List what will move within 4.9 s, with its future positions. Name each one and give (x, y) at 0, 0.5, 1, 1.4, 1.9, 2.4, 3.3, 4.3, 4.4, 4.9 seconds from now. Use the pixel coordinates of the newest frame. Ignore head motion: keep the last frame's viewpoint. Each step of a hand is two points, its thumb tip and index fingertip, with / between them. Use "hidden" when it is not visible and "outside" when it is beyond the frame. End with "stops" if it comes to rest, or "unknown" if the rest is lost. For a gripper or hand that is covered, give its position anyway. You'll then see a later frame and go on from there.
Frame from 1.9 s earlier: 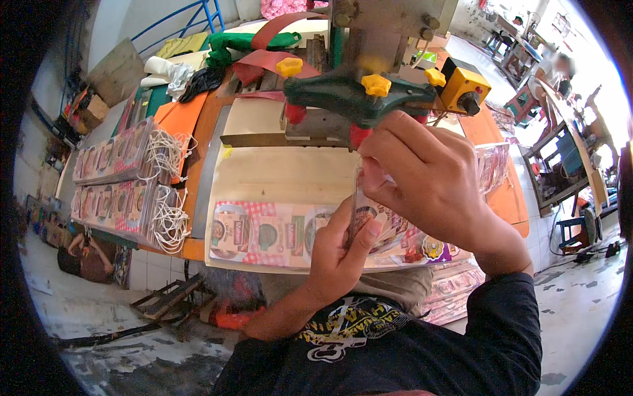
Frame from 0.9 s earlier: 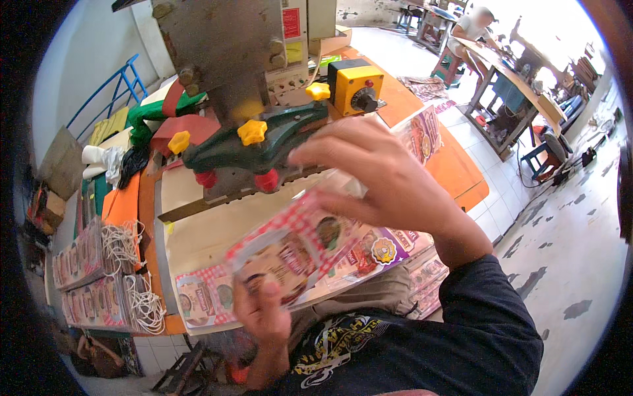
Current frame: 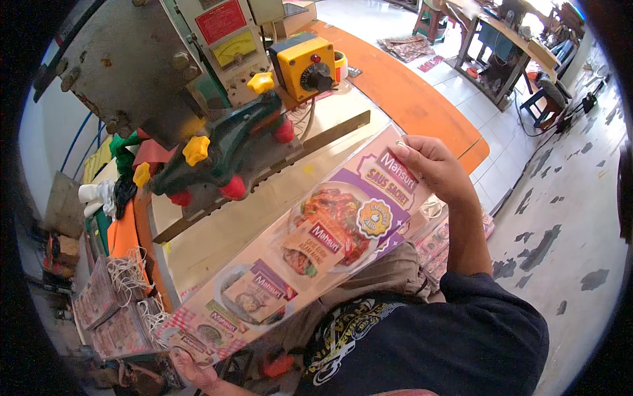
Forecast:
printed Mahsuri sachet hanger strip: (292, 252) (296, 298) (293, 327) (293, 324) (297, 326) (313, 329) (359, 335) (337, 280) (350, 267) (387, 222)
left hand: (182, 352)/(172, 335) (146, 345)/(145, 332) (306, 252)/(290, 239) (304, 248)/(295, 246) (301, 266)/(293, 262) (331, 304)/(318, 299) (346, 371)/(332, 360) (132, 319)/(141, 317) (109, 308)/(118, 307) (75, 311)/(77, 311)
right hand: (400, 148)/(386, 159) (369, 180)/(362, 198) (326, 246)/(340, 252) (325, 254)/(333, 253) (334, 274)/(336, 264) (360, 308)/(346, 290) (383, 335)/(369, 331) (449, 135)/(430, 140) (454, 123)/(436, 124) (482, 112)/(467, 108)

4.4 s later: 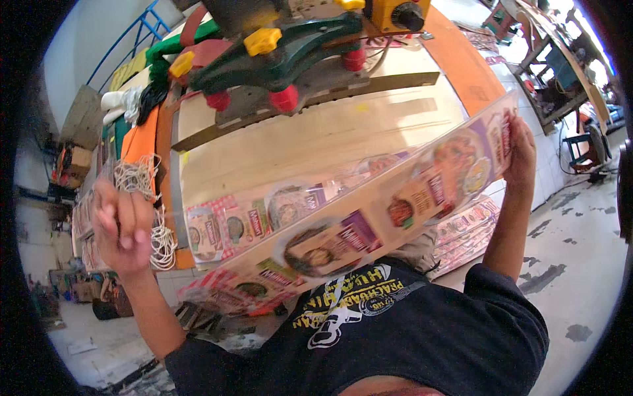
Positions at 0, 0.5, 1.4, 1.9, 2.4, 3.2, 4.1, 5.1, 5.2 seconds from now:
printed Mahsuri sachet hanger strip: (374, 223) (416, 190) (403, 184) (397, 185) (368, 180) (301, 184) (346, 157) (344, 182) (347, 180)
left hand: (99, 213)/(110, 214) (68, 222)/(70, 222) (78, 212)/(72, 201) (286, 218)/(276, 199) (268, 175)/(264, 174) (142, 181)/(155, 191) (102, 303)/(105, 293) (143, 287)/(134, 285) (167, 262)/(159, 255)
right hand: (515, 116)/(498, 110) (538, 120)/(524, 110) (522, 106)/(510, 98) (518, 107)/(504, 100) (520, 110)/(507, 98) (506, 129)/(488, 113) (525, 126)/(510, 110) (487, 127)/(470, 122) (486, 128)/(473, 121)

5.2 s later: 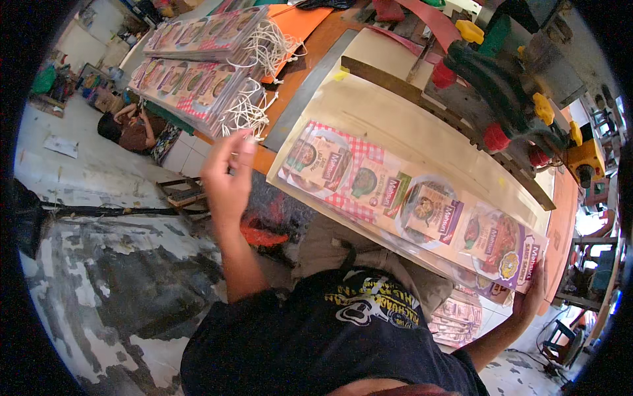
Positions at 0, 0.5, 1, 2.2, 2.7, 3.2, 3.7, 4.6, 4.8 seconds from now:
printed Mahsuri sachet hanger strip: (427, 208) (410, 214) (438, 220) hidden hidden hidden hidden hidden hidden
stack of printed Mahsuri hanger strips: (412, 242) (419, 227) (420, 225) (458, 169) (457, 161) (475, 175) (484, 180) (481, 177) (480, 176)
left hand: (249, 143)/(244, 130) (297, 157)/(287, 144) (297, 149)/(285, 139) (314, 100)/(308, 86) (322, 104)/(315, 94) (299, 93)/(290, 83) (282, 90)/(287, 83) (280, 94)/(276, 85) (279, 94)/(277, 88)
right hand: (542, 265)/(537, 252) (537, 270)/(536, 267) (515, 278)/(520, 277) (543, 246)/(549, 235) (539, 239)/(542, 230) (543, 242)/(551, 237) (543, 249)/(553, 243) (535, 247)/(551, 234) (531, 244)/(556, 231)

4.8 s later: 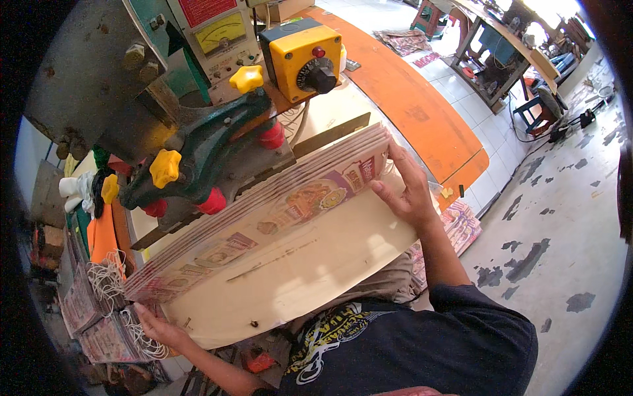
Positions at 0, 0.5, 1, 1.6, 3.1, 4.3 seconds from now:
right hand: (375, 182)/(387, 134) (360, 192)/(387, 128) (367, 186)/(391, 128) (368, 183)/(391, 128) (380, 176)/(391, 139) (377, 181)/(388, 138)

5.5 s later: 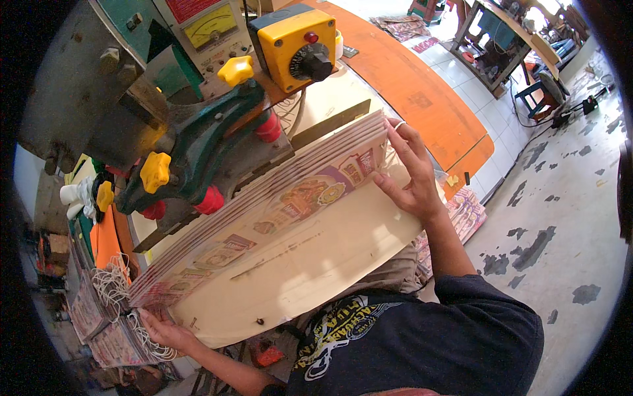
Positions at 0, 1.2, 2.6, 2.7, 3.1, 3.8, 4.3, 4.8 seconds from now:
right hand: (378, 176)/(388, 123) (387, 164)/(399, 131) (380, 176)/(394, 118) (379, 178)/(394, 118) (379, 179)/(390, 118) (398, 175)/(392, 137) (387, 173)/(390, 120) (396, 175)/(394, 128)

